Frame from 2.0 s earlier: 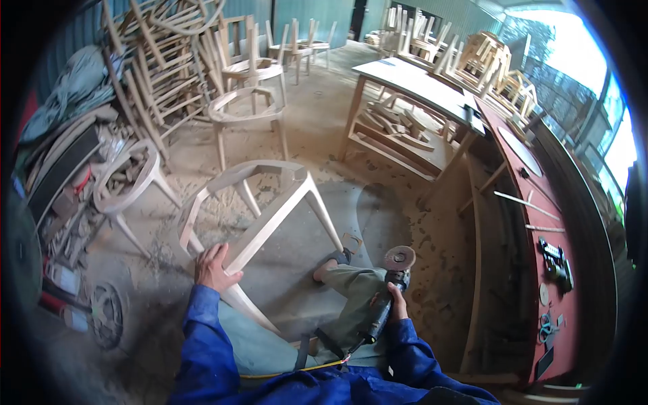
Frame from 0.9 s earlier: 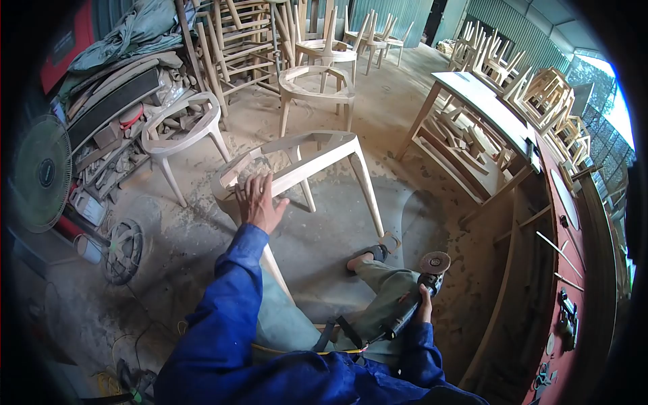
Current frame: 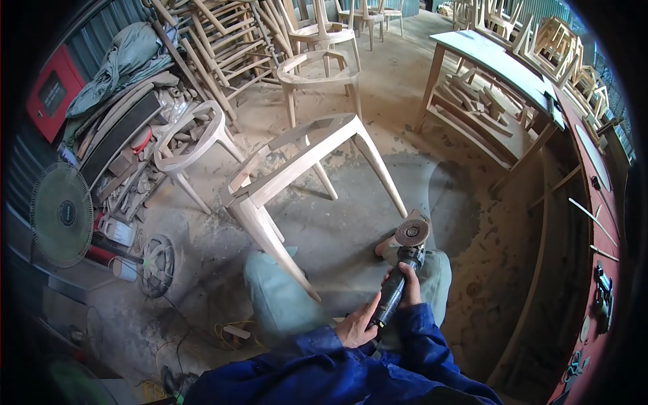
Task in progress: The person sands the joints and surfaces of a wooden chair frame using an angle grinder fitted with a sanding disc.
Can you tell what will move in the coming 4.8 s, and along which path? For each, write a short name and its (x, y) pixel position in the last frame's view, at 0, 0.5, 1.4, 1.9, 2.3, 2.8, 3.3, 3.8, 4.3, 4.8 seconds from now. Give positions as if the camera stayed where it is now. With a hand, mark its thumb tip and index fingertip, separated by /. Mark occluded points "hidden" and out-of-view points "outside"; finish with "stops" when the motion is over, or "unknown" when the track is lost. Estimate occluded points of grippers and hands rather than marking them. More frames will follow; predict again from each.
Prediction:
pale wooden chair frame: (302, 164) (302, 164) (282, 158) (280, 153) (282, 154) (283, 155) (283, 156) stops
angle grinder with sanding disc: (399, 275) (388, 273) (309, 233) (288, 219) stops
left hand: (374, 328)/(376, 290) (386, 318)/(372, 289) (237, 161)/(238, 173) (234, 162)/(235, 172) (236, 164)/(237, 175) (236, 165)/(238, 176) (237, 165)/(237, 175) (236, 165)/(234, 184) stops
right hand: (401, 264)/(391, 270) (402, 255)/(384, 259) (300, 226)/(305, 229) (279, 215)/(287, 213) (272, 219)/(282, 211) (272, 221)/(283, 213) (273, 224)/(283, 213) (271, 224)/(282, 213) (272, 226)/(284, 214) (272, 229)/(284, 215)

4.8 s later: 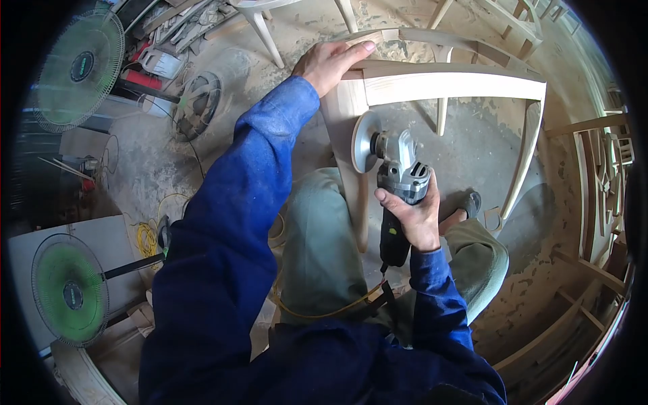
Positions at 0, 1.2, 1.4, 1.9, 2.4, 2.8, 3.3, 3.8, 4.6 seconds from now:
pale wooden chair frame: (441, 86) (443, 89) (439, 89) (444, 91) (449, 88) (447, 88) (447, 89) (443, 94) (446, 100)
angle grinder with sanding disc: (401, 187) (402, 192) (407, 199) (399, 193) (400, 196) (405, 192) (409, 189) (408, 185) (414, 190)
left hand: (371, 48)/(344, 73) (373, 51)/(346, 75) (371, 50)/(341, 73) (371, 52)/(345, 77) (365, 51)/(355, 63) (364, 51)/(355, 64) (362, 50)/(357, 66) (361, 53)/(356, 68) (360, 60)/(352, 74)
right hand: (377, 192)/(403, 172) (378, 198)/(402, 176) (389, 201)/(410, 184) (377, 203)/(403, 177) (379, 206)/(405, 180) (385, 201)/(406, 178) (391, 194)/(407, 174) (392, 191)/(404, 170) (405, 181)/(400, 172)

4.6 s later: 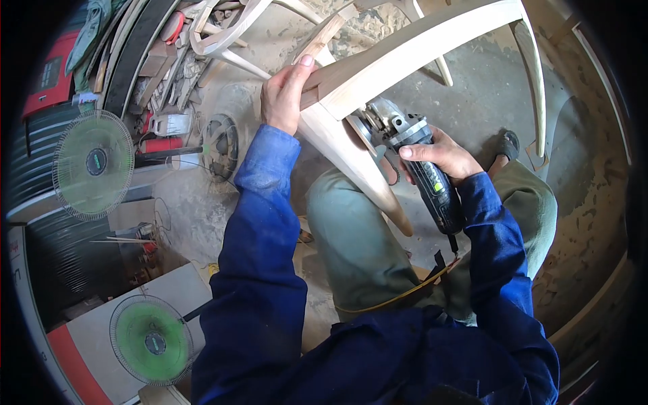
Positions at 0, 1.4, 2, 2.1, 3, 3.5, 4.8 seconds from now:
pale wooden chair frame: (410, 51) (403, 43) (411, 45) (410, 42) (408, 39) stops
angle grinder with sanding disc: (417, 157) (415, 174) (403, 166) (405, 168) (407, 165) (406, 164) (420, 187)
left hand: (305, 60)/(313, 72) (304, 51)/(310, 64) (307, 50)/(314, 64) (307, 48)/(314, 61) (301, 51)/(309, 62) stops
right hand: (400, 152)/(400, 144) (395, 179)/(410, 158) (383, 181)/(402, 152) (383, 180)/(403, 152) (388, 172)/(401, 148) (384, 174)/(400, 147) (402, 184)/(409, 164)

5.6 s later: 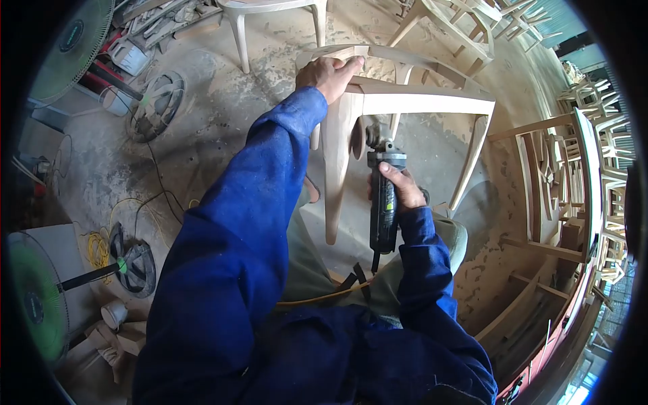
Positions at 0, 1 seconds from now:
angle grinder with sanding disc: (384, 182) (371, 173)
right hand: (383, 164)/(375, 171) (349, 179)/(381, 156)

